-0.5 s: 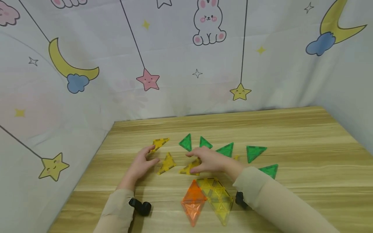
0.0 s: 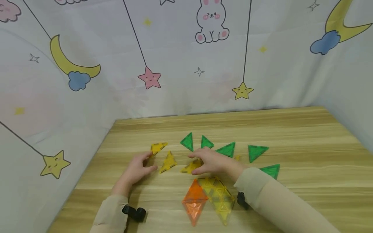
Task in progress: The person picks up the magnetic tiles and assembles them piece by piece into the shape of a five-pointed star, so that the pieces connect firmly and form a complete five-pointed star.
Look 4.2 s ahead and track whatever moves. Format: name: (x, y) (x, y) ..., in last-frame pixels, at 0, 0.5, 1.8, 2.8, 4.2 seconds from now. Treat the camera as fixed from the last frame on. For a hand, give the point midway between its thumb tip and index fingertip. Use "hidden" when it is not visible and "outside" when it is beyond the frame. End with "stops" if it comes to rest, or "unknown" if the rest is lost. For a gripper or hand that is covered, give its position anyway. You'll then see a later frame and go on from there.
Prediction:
yellow triangle tile: (157, 148) (157, 153) (159, 156) (148, 155) (147, 156)
yellow triangle tile: (169, 162) (169, 162) (166, 162) (155, 158) (153, 159)
left hand: (153, 158) (153, 163) (157, 157) (147, 157) (182, 158)
right hand: (186, 163) (182, 160) (166, 158) (191, 154) (231, 163)

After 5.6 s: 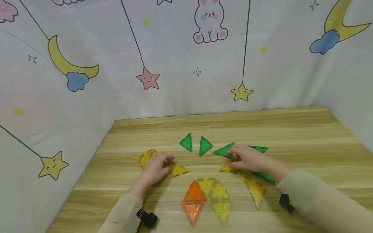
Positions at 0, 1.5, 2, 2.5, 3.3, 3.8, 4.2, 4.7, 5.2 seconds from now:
yellow triangle tile: (177, 170) (167, 168) (167, 167) (166, 166) (167, 169) (168, 171) (169, 171) (171, 168) (170, 168)
green triangle tile: (205, 146) (203, 146) (200, 153) (188, 166) (178, 170) (178, 171) (179, 170) stops
left hand: (170, 161) (169, 163) (168, 163) (168, 163) (170, 166) (172, 169) (172, 169) (176, 166) (176, 166)
right hand: (224, 160) (198, 147) (194, 151) (182, 164) (173, 167) (174, 167) (186, 160) (215, 154) (226, 160)

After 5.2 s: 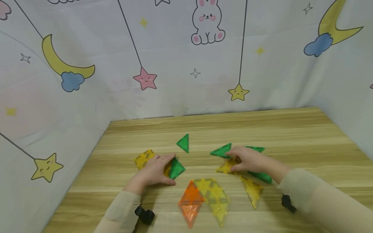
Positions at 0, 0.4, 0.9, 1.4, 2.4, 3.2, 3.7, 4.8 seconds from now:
yellow triangle tile: (168, 169) (162, 173) (159, 172) stops
green triangle tile: (177, 168) (171, 172) (168, 172) stops
orange tile diamond: (191, 203) (191, 203) (191, 203) (191, 203) (181, 203) (183, 199) stops
pale yellow joined triangle tiles: (215, 197) (215, 197) (215, 197) (215, 197) (204, 196) stops
left hand: (173, 167) (167, 171) (167, 169) (188, 176) (182, 186) (213, 169) (218, 173) (218, 168)
right hand: (224, 161) (225, 165) (226, 165) (227, 164) (227, 168) (234, 173) (240, 181) (241, 188)

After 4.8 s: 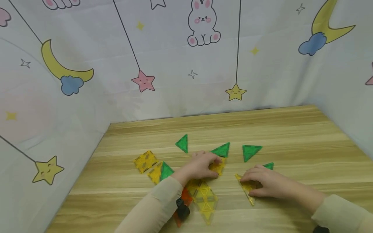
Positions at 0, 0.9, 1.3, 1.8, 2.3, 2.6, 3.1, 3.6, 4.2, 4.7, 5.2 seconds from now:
yellow triangle tile: (219, 168) (218, 170) (219, 171) (217, 171) (218, 176) (220, 180) (222, 182) stops
yellow triangle tile: (248, 188) (248, 188) (249, 186) (247, 184) (243, 180) (237, 177) (233, 179) stops
left hand: (217, 167) (215, 167) (213, 170) (211, 168) (212, 170) (214, 174) (216, 177) (216, 179) (210, 166) (188, 148) (181, 144)
right hand: (239, 186) (240, 186) (240, 183) (240, 183) (235, 179) (229, 176) (225, 180) (226, 183) (226, 168) (221, 149) (216, 148)

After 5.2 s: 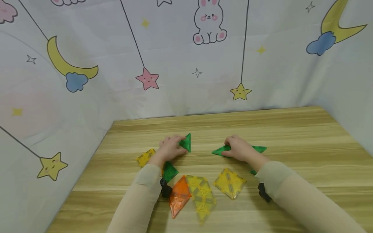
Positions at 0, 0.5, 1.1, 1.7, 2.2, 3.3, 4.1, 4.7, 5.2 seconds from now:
green triangle tile: (186, 143) (189, 147) (192, 152) (193, 153) (193, 153) (184, 148) (185, 147) (183, 147) (182, 148)
green triangle tile: (223, 151) (221, 151) (217, 149) (201, 152) (202, 152) (193, 148) (193, 148) (189, 147) (189, 147)
green triangle tile: (260, 150) (260, 150) (260, 150) (260, 150) (260, 150) (252, 152) (236, 152) (218, 153) (220, 152)
left hand: (184, 143) (187, 146) (190, 150) (191, 152) (191, 152) (181, 148) (187, 144) (198, 149) (215, 151)
right hand: (219, 148) (217, 148) (211, 148) (196, 151) (199, 150) (246, 147) (232, 150) (218, 149) (239, 154)

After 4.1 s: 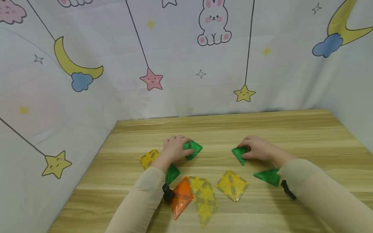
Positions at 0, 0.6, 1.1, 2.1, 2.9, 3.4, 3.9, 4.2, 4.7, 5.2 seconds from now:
green triangle tile: (240, 154) (224, 154) stops
green triangle tile: (270, 177) (270, 177) (270, 177) (260, 172) (255, 160) (248, 156) (234, 152) stops
left hand: (190, 145) (201, 150) (217, 153) (218, 153) (221, 152) stops
right hand: (235, 151) (221, 150) (242, 156) (258, 165) (251, 158) (245, 156) (231, 151) (226, 151) stops

